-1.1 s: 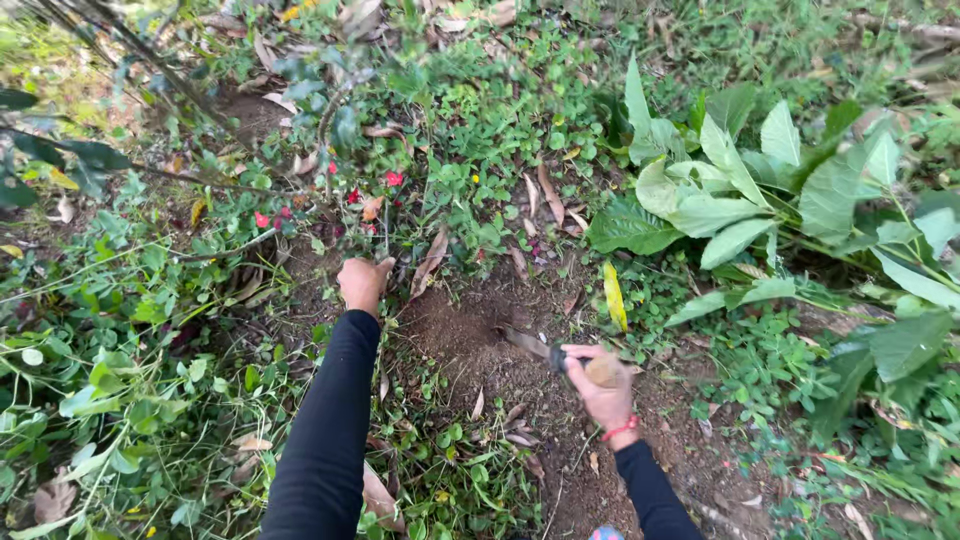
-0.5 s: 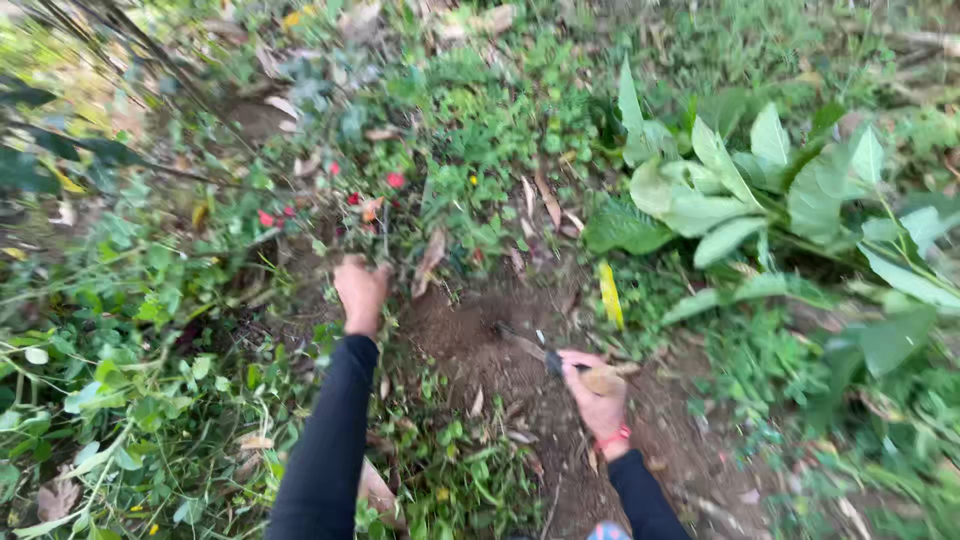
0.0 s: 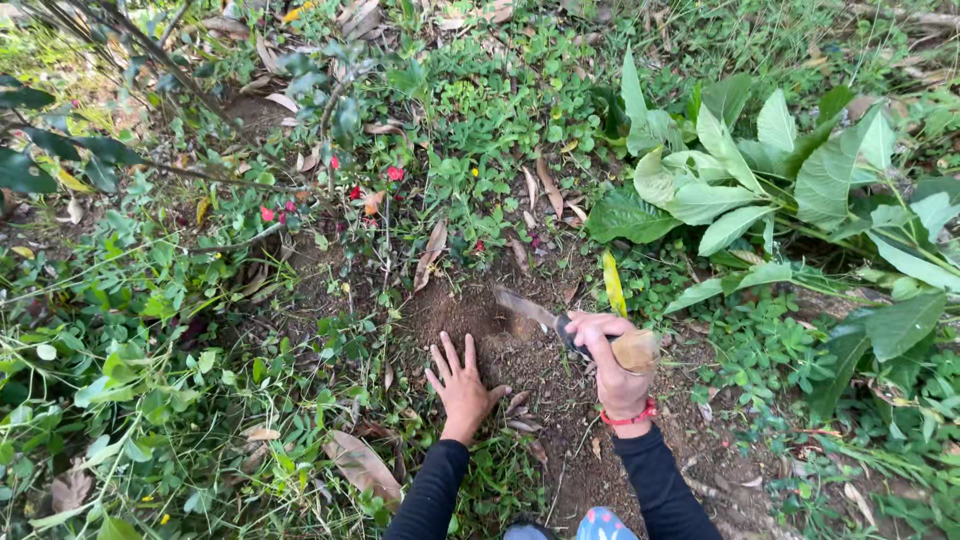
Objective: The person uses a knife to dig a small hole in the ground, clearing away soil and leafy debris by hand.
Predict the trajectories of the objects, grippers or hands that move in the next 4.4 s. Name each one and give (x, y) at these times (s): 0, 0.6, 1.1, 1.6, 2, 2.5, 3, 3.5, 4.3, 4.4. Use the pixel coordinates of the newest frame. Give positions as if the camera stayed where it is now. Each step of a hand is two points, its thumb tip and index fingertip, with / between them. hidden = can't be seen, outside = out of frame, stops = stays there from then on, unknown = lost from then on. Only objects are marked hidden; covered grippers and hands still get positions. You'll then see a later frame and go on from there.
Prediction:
knife with wooden handle: (567, 327) (513, 357) (568, 321) (578, 305) (570, 319) (581, 295) (581, 319) (563, 320) (585, 306) (567, 313)
left hand: (508, 392)/(465, 332) (489, 380)/(467, 325) (511, 386)/(468, 327) stops
right hand: (591, 331)/(585, 340) (496, 395)/(498, 387) (579, 304)/(581, 310) (607, 290)/(611, 298) (584, 299)/(584, 312) (607, 294)/(609, 304) (613, 290)/(613, 299) (582, 307)/(587, 311) (598, 304)/(598, 311) (588, 295)/(591, 303)

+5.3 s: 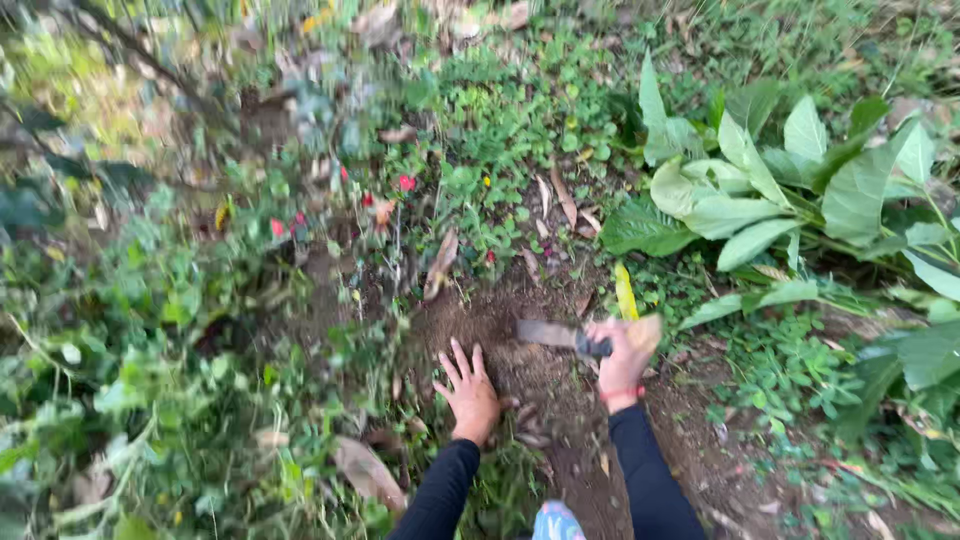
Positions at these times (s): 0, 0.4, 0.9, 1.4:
knife with wooden handle: (585, 341) (582, 320) (586, 339) (575, 335)
right hand: (604, 319)/(598, 331) (622, 310)/(625, 317) (626, 317)/(626, 327) (574, 331)/(576, 334)

